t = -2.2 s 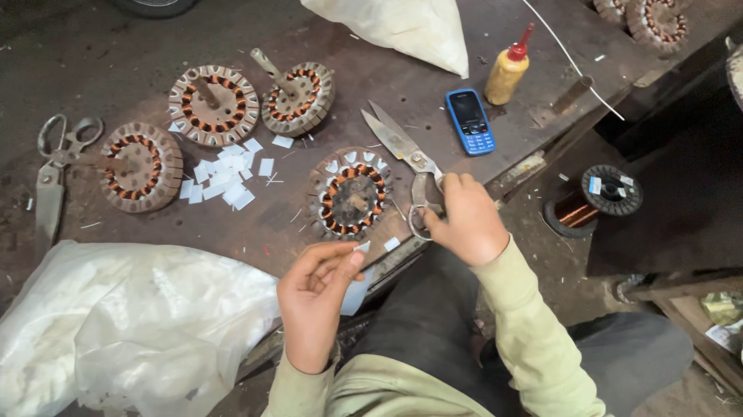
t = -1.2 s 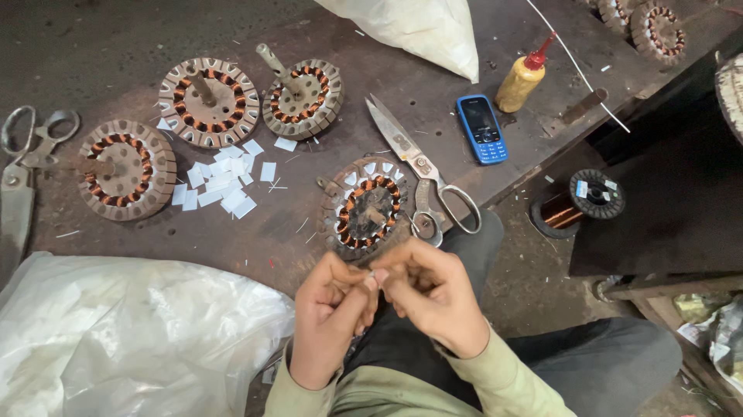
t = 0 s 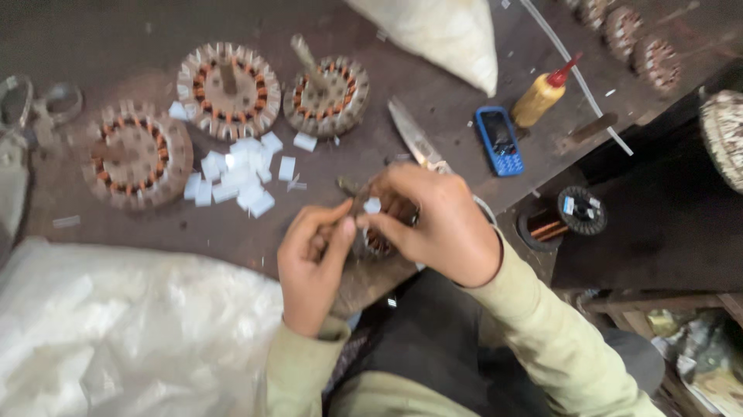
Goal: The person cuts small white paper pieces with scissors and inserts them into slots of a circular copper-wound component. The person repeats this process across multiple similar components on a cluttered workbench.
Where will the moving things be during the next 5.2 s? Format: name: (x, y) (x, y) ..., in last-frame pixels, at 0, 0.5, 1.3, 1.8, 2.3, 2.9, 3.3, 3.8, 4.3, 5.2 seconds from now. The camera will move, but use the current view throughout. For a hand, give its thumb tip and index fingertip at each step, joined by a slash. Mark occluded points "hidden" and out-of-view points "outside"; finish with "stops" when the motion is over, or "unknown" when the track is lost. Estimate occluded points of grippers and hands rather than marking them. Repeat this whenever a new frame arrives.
large steel scissors: (432, 160) (432, 160) (432, 160) (470, 229) (493, 268) (451, 262) (450, 337) (481, 342) (490, 332) (498, 342)
copper-wound stator with dark centre: (387, 220) (383, 228) (434, 223) stops
small white paper piece: (371, 205) (368, 203) (410, 211) stops
small white paper piece: hidden hidden hidden (268, 223) (330, 238) (432, 282) (429, 305) (449, 295) (449, 298) (453, 310)
left hand: (353, 225)/(352, 206) (357, 212)/(344, 196) (322, 208)/(316, 186) (299, 242)/(294, 221) (327, 258)/(324, 254) (427, 299)/(423, 287) (433, 316)/(430, 302) (447, 310)/(440, 296) (442, 314)/(436, 300) (455, 322)/(453, 304)
right hand: (367, 223)/(372, 198) (377, 211)/(368, 185) (444, 209)/(464, 177) (455, 286)/(478, 271) (457, 295)/(458, 302) (432, 285)/(430, 276) (419, 369)/(423, 327) (439, 358)/(449, 350) (438, 367)/(444, 326) (444, 348)/(448, 317)

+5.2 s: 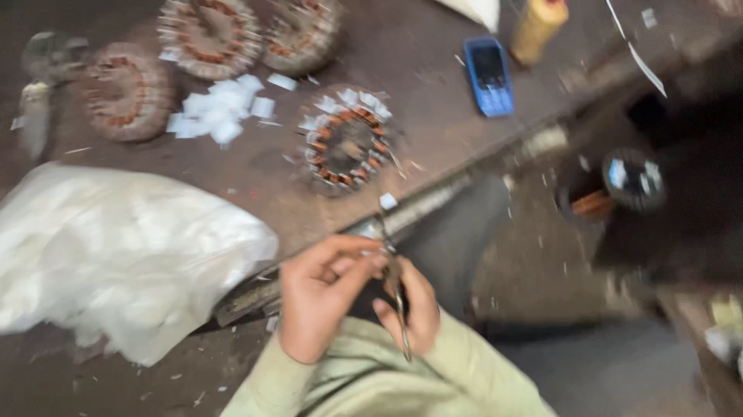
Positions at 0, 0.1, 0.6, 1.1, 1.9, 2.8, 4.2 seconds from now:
large steel scissors: (394, 276) (403, 291) (493, 130) (478, 121) (439, 114) stops
copper-wound stator with dark centre: (345, 144) (345, 144) (345, 144) (345, 144) (345, 144) (337, 151) (345, 164)
small white paper piece: (374, 251) (375, 254) (385, 228) (410, 222) (411, 240) (314, 151) (323, 137)
left hand: (374, 262)/(376, 246) (384, 263)/(385, 246) (376, 236)/(378, 222) (397, 234)/(399, 220) (397, 238)/(385, 233) (333, 184)/(313, 146) (325, 171)/(313, 153)
right hand: (392, 302)/(398, 271) (401, 309)/(401, 279) (494, 154)/(506, 169) (472, 161)/(493, 151) (422, 229)/(425, 222) (321, 161)/(319, 146) (309, 149)/(295, 124)

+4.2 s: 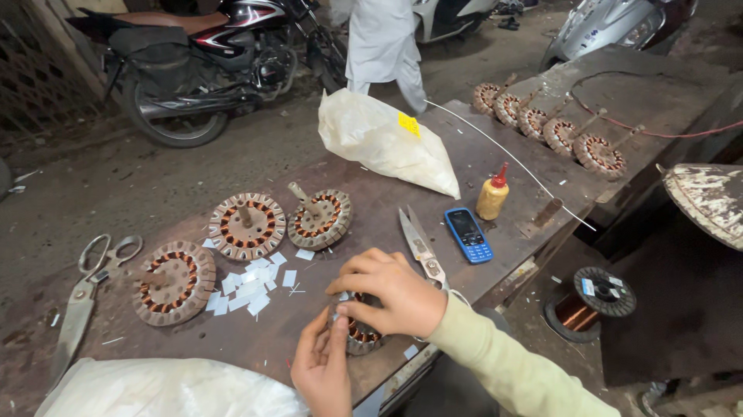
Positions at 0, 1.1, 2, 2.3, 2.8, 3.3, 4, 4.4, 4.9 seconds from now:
copper-wound stator with dark centre: (365, 319) (380, 299) stops
left hand: (342, 326)/(329, 310) (358, 384)/(344, 372) outside outside outside outside outside outside outside
right hand: (344, 316)/(330, 296) (495, 377)/(494, 352) (544, 401)/(534, 395) (540, 411)/(530, 407) (531, 413)/(523, 407) outside/(521, 413) outside stops

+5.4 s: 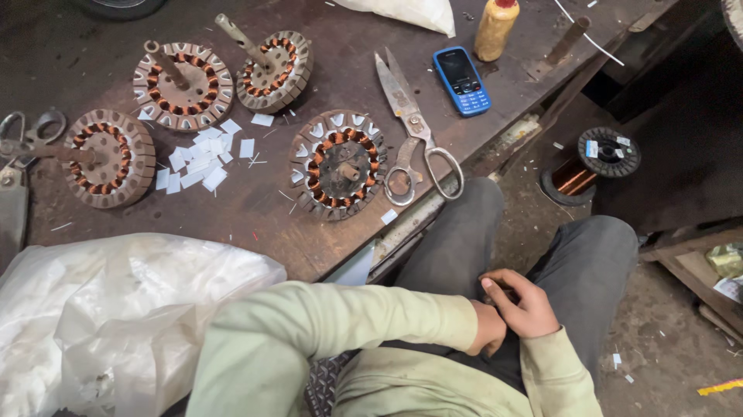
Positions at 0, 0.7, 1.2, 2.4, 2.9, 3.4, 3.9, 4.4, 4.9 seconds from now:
large steel scissors: (417, 125) (417, 125) (417, 125) (417, 125) (417, 125) (447, 229) (421, 269) (381, 298) (345, 279)
small white paper piece: hidden hidden hidden hidden hidden hidden hidden (312, 260) (301, 274)
left hand: (474, 351)/(486, 359) (473, 352)/(476, 347) (492, 341)/(497, 344) (492, 331)/(513, 324) (269, 218)/(271, 206) (223, 196)/(212, 174) (220, 155)/(216, 158) (317, 270)/(296, 247) (311, 276)/(301, 262)
right hand: (485, 286)/(483, 282) (488, 273)/(483, 270) (484, 274)/(481, 270) (507, 239)/(508, 235) (425, 211)/(441, 183) (427, 280)/(435, 282) (409, 297)/(421, 291) (379, 343)/(388, 327) (365, 343)/(370, 307)

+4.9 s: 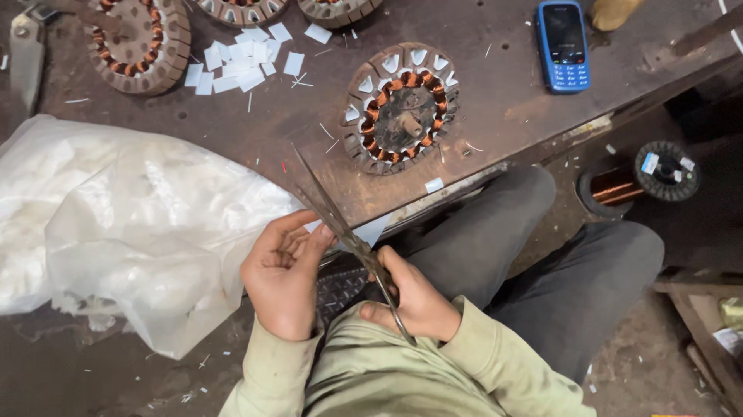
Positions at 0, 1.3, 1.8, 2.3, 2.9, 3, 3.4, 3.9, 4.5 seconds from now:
large steel scissors: (365, 255) (378, 240) hidden hidden (468, 298) stops
copper-wound stator with dark centre: (402, 110) (402, 110) (402, 110) (402, 110) (402, 110) (402, 110) (402, 110) (413, 133) (414, 118)
small white paper piece: (316, 228) (324, 238) (401, 263) (462, 282) (419, 270) (409, 274) (349, 156) (408, 89) (388, 105)
left hand: (326, 234)/(318, 215) (329, 247)/(318, 234) unknown
right hand: (360, 314)/(375, 278) (368, 283)/(388, 279) (490, 305)/(497, 305) (472, 281)/(475, 270) (422, 283)/(424, 262) (412, 288)/(419, 266) (357, 177)/(354, 158) (398, 98)/(406, 81) (401, 98)/(396, 67)

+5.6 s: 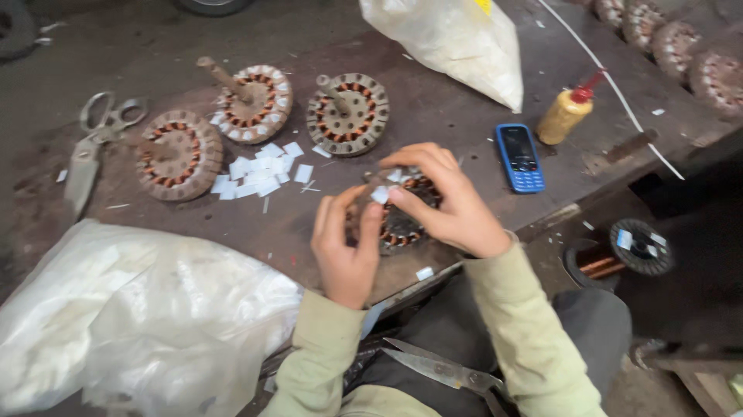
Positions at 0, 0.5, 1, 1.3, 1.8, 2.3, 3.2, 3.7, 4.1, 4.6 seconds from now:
large steel scissors: (474, 379) (474, 379) (474, 379) (474, 379) (474, 379) (474, 379) (474, 379) (474, 379) (481, 402) (427, 413)
copper-wound stator with dark centre: (405, 212) (390, 213) (368, 219) (373, 206) (375, 194) (376, 204) (383, 238) stops
small white paper piece: (380, 195) (337, 210) (327, 203) (339, 194) (343, 191) (346, 187) (341, 235) stops
small white paper piece: hidden hidden hidden hidden hidden hidden hidden (315, 209) (376, 283) (341, 307)
left hand: (372, 205)/(366, 192) (372, 200)/(366, 182) (366, 206)/(363, 189) (365, 205)/(362, 188) (363, 206)/(362, 190) (374, 205)/(361, 198) (362, 196)/(359, 186) (332, 242)/(320, 210) (381, 314)/(386, 290) (346, 311)/(341, 290)
right hand: (390, 202)/(391, 166) (400, 190)/(396, 180) (381, 192)/(376, 185) (382, 199)/(377, 186) (376, 203)/(369, 186) (380, 197)/(372, 174) (399, 212)/(400, 175) (498, 356)/(504, 339) (502, 397)/(513, 376) outside/(439, 408)

